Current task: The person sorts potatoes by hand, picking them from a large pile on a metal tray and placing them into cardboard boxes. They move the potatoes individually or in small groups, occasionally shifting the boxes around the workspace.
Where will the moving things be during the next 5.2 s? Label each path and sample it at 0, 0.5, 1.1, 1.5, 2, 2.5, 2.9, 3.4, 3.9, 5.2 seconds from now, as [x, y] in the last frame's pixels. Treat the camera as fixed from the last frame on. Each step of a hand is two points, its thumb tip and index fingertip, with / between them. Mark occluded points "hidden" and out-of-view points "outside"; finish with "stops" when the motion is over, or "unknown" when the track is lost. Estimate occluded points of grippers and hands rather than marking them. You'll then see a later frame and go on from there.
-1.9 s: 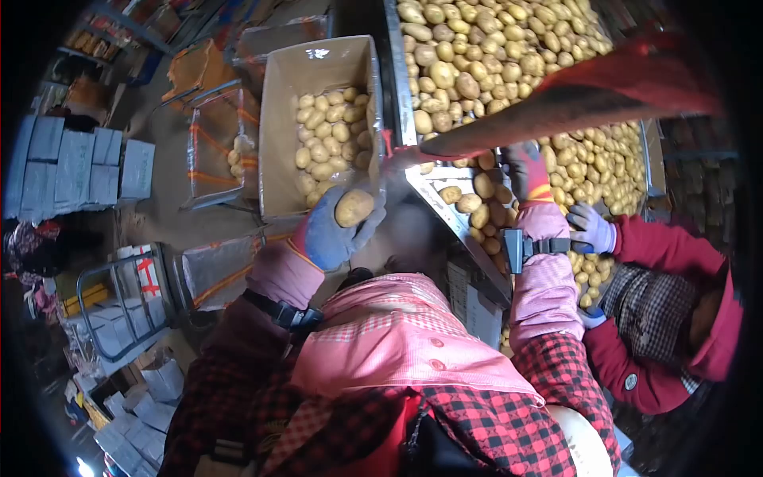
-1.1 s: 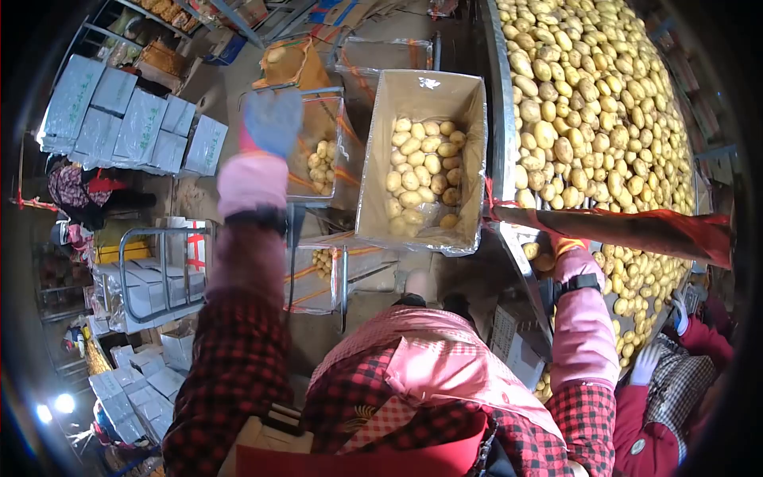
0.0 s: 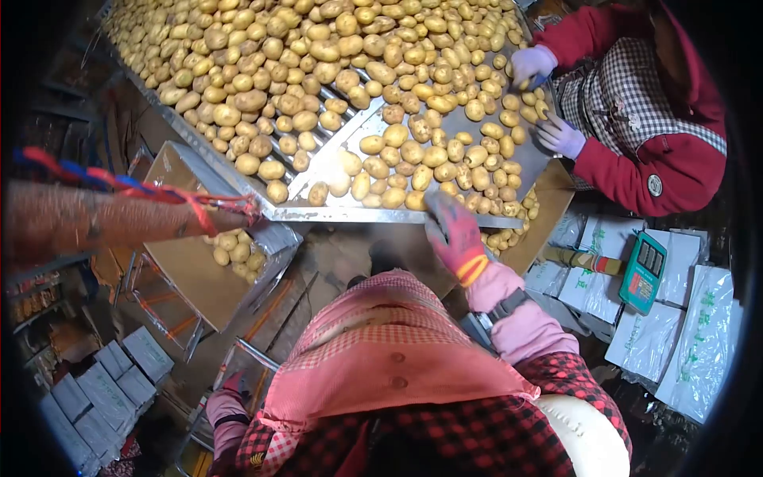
handful of three potatoes: hidden hidden hidden hidden hidden hidden hidden hidden [371, 158] [280, 259]
oval yellow potato: hidden hidden hidden hidden hidden hidden hidden [497, 147] hidden [373, 223]
left hand: [236, 342]/[243, 337] [356, 210]/[352, 173] [395, 163]/[400, 132] [317, 185]/[303, 150] [314, 184]/[300, 152] [331, 191]/[333, 165] [420, 210]/[412, 201] [405, 196]/[409, 182] [378, 146]/[393, 126] [250, 238]/[277, 214]
right hand: [426, 229]/[429, 197] [436, 180]/[448, 150] [477, 256]/[476, 238] [459, 155]/[477, 131] [484, 192]/[486, 168] [461, 117]/[462, 106] [427, 153]/[430, 136] [487, 149]/[488, 137] [381, 170]/[368, 145] [370, 202]/[352, 214]

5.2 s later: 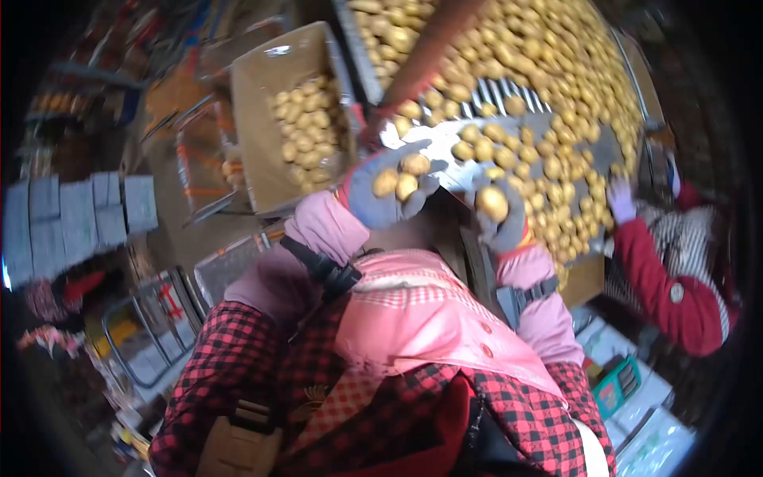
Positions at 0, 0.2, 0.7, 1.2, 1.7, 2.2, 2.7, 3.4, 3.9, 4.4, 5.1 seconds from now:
handful of three potatoes: [402, 178] [294, 227] [222, 276] [251, 269] hidden hidden hidden hidden hidden hidden hidden
oval yellow potato: [491, 203] [408, 238] hidden hidden hidden hidden hidden hidden hidden hidden hidden
left hand: [393, 142]/[424, 141] [285, 203]/[306, 195] [205, 263]/[213, 251] [235, 230]/[243, 230] [568, 354]/[584, 346] [586, 438]/[588, 447] unknown
right hand: [500, 186]/[478, 185] [405, 210]/[392, 232] [419, 202]/[405, 210] [474, 251]/[462, 236] [516, 234]/[519, 218] [526, 336]/[527, 321] [529, 194]/[541, 171] [541, 240]/[558, 219] [542, 226]/[555, 209] [537, 232]/[554, 213] [550, 88]/[559, 62]

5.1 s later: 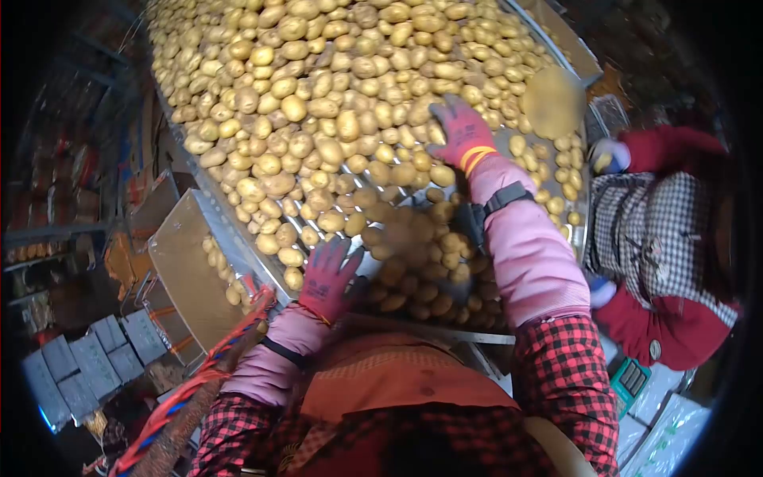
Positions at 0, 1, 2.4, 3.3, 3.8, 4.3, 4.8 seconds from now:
pair of large potatoes: hidden hidden [412, 257] [129, 278] hidden hidden hidden
left hand: [361, 282]/[361, 252] [408, 265]/[417, 257] [394, 233]/[431, 231] [124, 295]/[125, 276] [340, 322]/[348, 296] [435, 314]/[445, 275] [362, 278]/[356, 245]
right hand: [433, 148]/[434, 104] [456, 257]/[472, 225] [507, 208]/[514, 198] [418, 322]/[408, 304] [414, 299]/[427, 265] [484, 345]/[496, 327] [508, 217]/[536, 200]

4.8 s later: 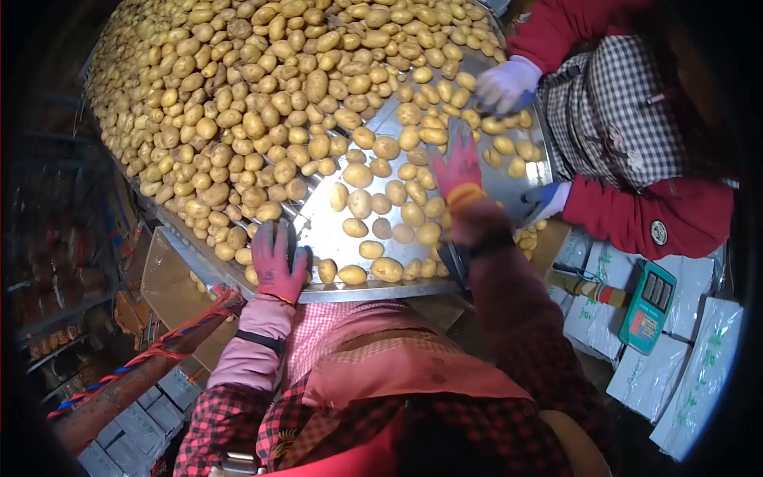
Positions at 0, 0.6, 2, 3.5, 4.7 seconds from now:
left hand: [302, 254]/[283, 224] [298, 251]/[280, 224] [296, 284]/[283, 262] [277, 342]/[290, 328] [292, 260]/[273, 233]
right hand: [430, 149]/[455, 120] [416, 245]/[407, 229] [382, 243]/[376, 220] [399, 300]/[389, 279] [384, 285]/[378, 261]

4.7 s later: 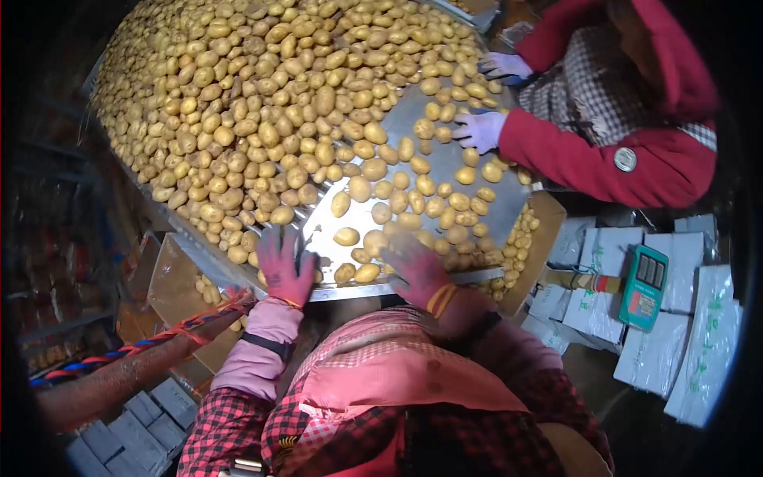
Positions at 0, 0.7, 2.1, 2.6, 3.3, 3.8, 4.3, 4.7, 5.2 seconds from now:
handful of small potatoes: hidden hidden hidden hidden [327, 241] [329, 245] [316, 255] [327, 254] [335, 227]
left hand: [309, 256]/[292, 229] [291, 256]/[275, 234] [282, 264]/[264, 243] [282, 260]/[264, 243] [321, 229]/[333, 217] [329, 232]/[342, 219] [311, 232]/[332, 226] [321, 235]/[346, 227] [322, 208]/[343, 199]
right hand: [395, 274]/[389, 252] [340, 174]/[336, 149] [391, 178]/[385, 148] [346, 149]/[335, 140] [345, 148]/[337, 130] [371, 112]/[367, 86] [390, 113]/[372, 100] [392, 120]/[387, 106] [365, 123]/[373, 115]

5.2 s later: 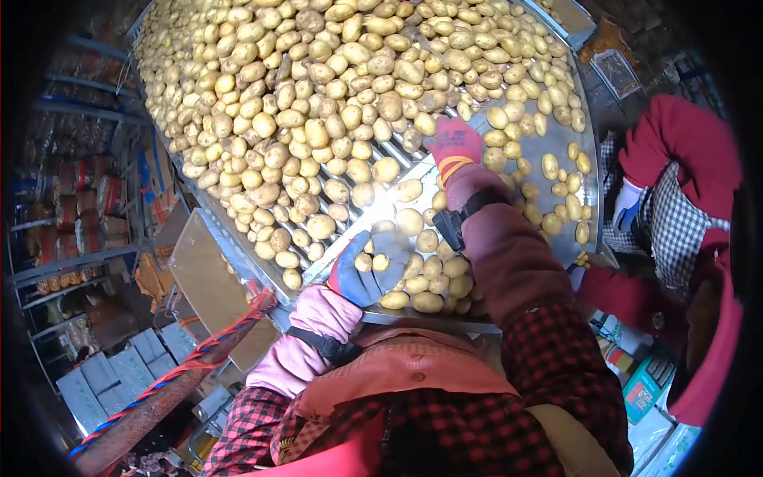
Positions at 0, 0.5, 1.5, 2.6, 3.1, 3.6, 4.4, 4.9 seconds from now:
handful of small potatoes: [372, 262] [378, 244] [378, 251] [362, 250] [347, 256] [375, 267] [282, 374] [252, 415]
left hand: [362, 239]/[386, 232] [373, 223]/[395, 210] [370, 232]/[396, 222] [336, 234]/[359, 214] [324, 239]/[354, 217] [400, 278]/[404, 251] [281, 371]/[290, 354] [239, 410]/[239, 399]
right hand: [430, 138]/[441, 130] [421, 177]/[425, 162] [436, 112]/[449, 95] [441, 238]/[441, 216] [496, 181]/[497, 179] [433, 240]/[431, 224] [298, 362]/[272, 343] [223, 363]/[220, 359]

